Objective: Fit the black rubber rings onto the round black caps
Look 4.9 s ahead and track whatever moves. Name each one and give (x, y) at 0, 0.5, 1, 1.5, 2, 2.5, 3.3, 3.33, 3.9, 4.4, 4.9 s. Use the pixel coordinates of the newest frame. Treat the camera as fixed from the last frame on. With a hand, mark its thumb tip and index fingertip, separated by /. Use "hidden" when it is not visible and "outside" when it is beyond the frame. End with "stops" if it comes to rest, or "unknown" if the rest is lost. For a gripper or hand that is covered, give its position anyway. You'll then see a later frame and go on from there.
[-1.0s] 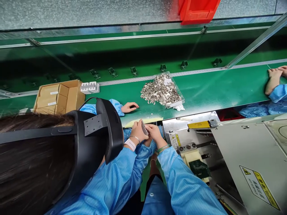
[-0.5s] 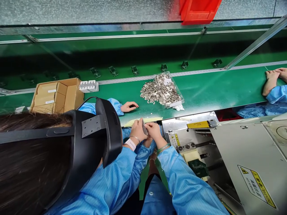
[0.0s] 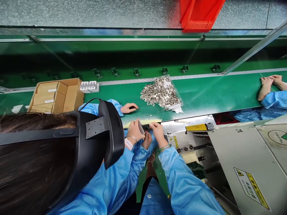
left hand: (144, 134)/(139, 119) (145, 134)/(139, 119) (145, 135)/(140, 119) (145, 135)/(141, 119) (145, 134)/(140, 119) (141, 134)/(141, 118) (144, 134)/(142, 118) (144, 134)/(142, 118) (146, 136)/(145, 120) stops
right hand: (151, 124)/(150, 125) (147, 125)/(146, 126) (149, 127)/(148, 128) (146, 128)/(143, 126) (149, 124)/(150, 125) (153, 115)/(154, 117) (144, 123)/(143, 127) (144, 123)/(143, 126) (147, 126)/(145, 126) stops

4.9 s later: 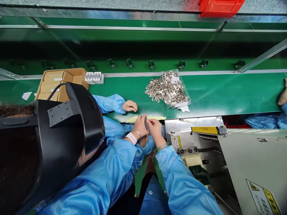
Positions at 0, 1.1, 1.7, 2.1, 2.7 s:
stack of thin silver metal strips: (147, 124) (138, 117) (139, 116) (139, 113) hidden
left hand: (148, 131)/(146, 114) (131, 110)/(131, 111) (129, 107)/(131, 108) unknown
right hand: (148, 122)/(147, 122) (148, 130)/(147, 129) (149, 133)/(147, 132) (149, 132)/(148, 130) (149, 170)/(148, 165)

